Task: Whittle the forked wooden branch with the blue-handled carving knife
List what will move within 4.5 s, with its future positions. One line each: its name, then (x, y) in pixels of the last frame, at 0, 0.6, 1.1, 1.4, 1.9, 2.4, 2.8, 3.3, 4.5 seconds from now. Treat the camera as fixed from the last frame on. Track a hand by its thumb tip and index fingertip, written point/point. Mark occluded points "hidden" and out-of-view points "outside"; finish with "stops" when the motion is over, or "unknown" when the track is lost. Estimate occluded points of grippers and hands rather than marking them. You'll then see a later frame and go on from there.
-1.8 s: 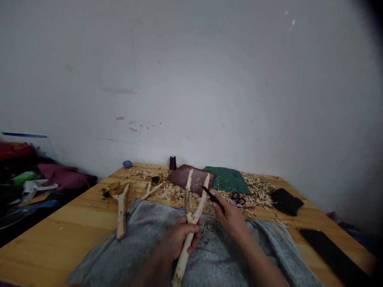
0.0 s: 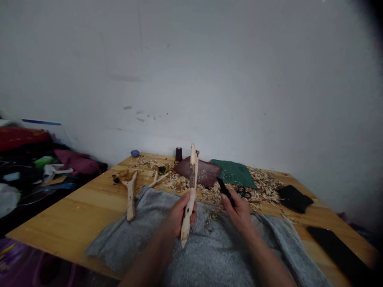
long forked wooden branch: (191, 201) (193, 193) (199, 200) (199, 200) (198, 198) (198, 203) (196, 204) (196, 205) (199, 207)
blue-handled carving knife: (229, 197) (223, 205) (232, 197) (234, 196) (226, 198) (236, 194) (235, 195) (233, 194) (238, 193)
left hand: (190, 193)/(195, 199) (192, 196)/(194, 187) (199, 205)/(203, 197) (202, 209)/(206, 202) (201, 208)/(203, 206) (201, 213)/(203, 204) (201, 210)/(203, 196) (201, 209)/(201, 195) (204, 212)/(204, 200)
right hand: (223, 197)/(220, 188) (216, 202)/(212, 194) (226, 195)/(224, 186) (229, 192)/(227, 185) (223, 195)/(221, 192) (231, 190)/(230, 185) (231, 191)/(229, 185) (229, 191)/(227, 187) (233, 190)/(231, 187)

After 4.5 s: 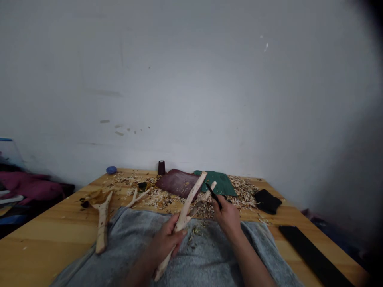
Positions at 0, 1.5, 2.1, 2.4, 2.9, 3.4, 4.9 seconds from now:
left hand: (186, 229)/(186, 215) (185, 229)/(186, 215) (180, 227)/(184, 213) (177, 225)/(183, 214) (176, 224)/(183, 216) (179, 224)/(182, 211) (187, 236)/(188, 224)
right hand: (214, 201)/(212, 198) (212, 201)/(211, 200) (211, 202)/(211, 203) (208, 204)/(207, 204) (209, 203)/(208, 204) (207, 205)/(207, 208) (209, 205)/(210, 206)

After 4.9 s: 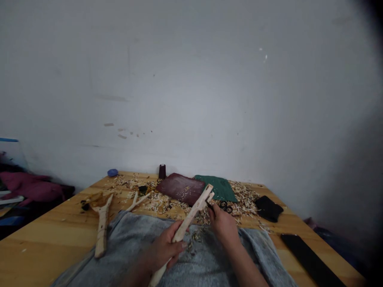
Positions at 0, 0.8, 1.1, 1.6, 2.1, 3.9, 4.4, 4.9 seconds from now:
blue-handled carving knife: (216, 214) (213, 216) (212, 219) (212, 219) (217, 216) (212, 223) (211, 221) (221, 209)
right hand: (210, 210)/(210, 211) (209, 212)/(207, 211) (208, 213)/(208, 214) (207, 213)/(207, 214) (212, 211)/(212, 211) (207, 215)/(205, 216) (206, 216)/(204, 217) (217, 206)/(213, 203)

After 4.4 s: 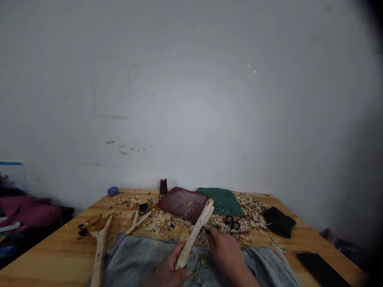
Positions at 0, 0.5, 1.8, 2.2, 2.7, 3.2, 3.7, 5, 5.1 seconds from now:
long forked wooden branch: (183, 257) (183, 257) (181, 255) (181, 252) (182, 253) (180, 249) (179, 250) (177, 250) (175, 251)
blue-handled carving knife: (217, 241) (227, 226) (209, 259) (213, 239) (218, 233) (209, 250) (210, 258) (213, 250) (209, 255)
left hand: (191, 270)/(193, 249) (193, 266)/(193, 248) (191, 259)/(190, 243) (188, 258)/(182, 234) (191, 258)/(188, 241) (188, 251)/(184, 238) (189, 253)/(185, 237) (187, 254)/(183, 251) (185, 254)/(181, 250)
right hand: (212, 235)/(210, 236) (222, 223)/(218, 220) (194, 258)/(193, 257) (208, 236)/(207, 237) (213, 229)/(211, 228) (200, 246)/(200, 249) (195, 255)/(196, 256) (201, 245)/(201, 247) (196, 252)/(197, 253)

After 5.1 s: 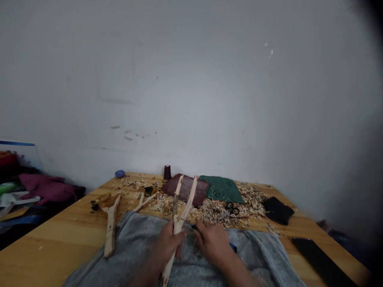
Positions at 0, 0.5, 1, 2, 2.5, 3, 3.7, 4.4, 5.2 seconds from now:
blue-handled carving knife: (208, 234) (217, 216) (209, 234) (210, 234) (209, 230) (205, 234) stops
left hand: (187, 231)/(183, 227) (191, 235)/(190, 231) (189, 228)/(186, 225) (182, 227)/(182, 228) (189, 231)/(187, 231) (193, 228)/(188, 234) (193, 229)/(187, 231) (193, 229)/(187, 234) (192, 230)/(187, 235)
right hand: (197, 230)/(197, 231) (213, 214)/(213, 215) (199, 229)/(199, 230) (198, 231)/(197, 231) (202, 228)/(200, 226) (196, 231)/(192, 224) stops

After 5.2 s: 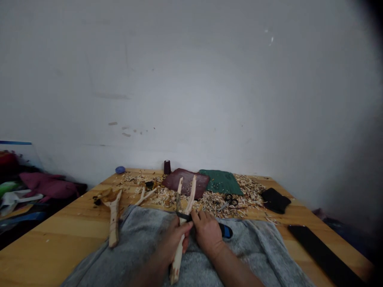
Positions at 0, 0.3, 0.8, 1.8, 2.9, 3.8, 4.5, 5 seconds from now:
left hand: (193, 221)/(188, 225) (193, 218)/(187, 226) (194, 218)/(189, 227) (194, 220)/(189, 230) (195, 218)/(189, 238) (194, 233)/(190, 231) (193, 230)/(190, 227) (191, 230)/(189, 227)
right hand: (196, 222)/(192, 213) (197, 222)/(193, 216) (198, 220)/(195, 214) (197, 222)/(193, 218) (199, 218)/(197, 215) (201, 219)/(197, 215) (203, 215)/(200, 211) (205, 214)/(202, 210)

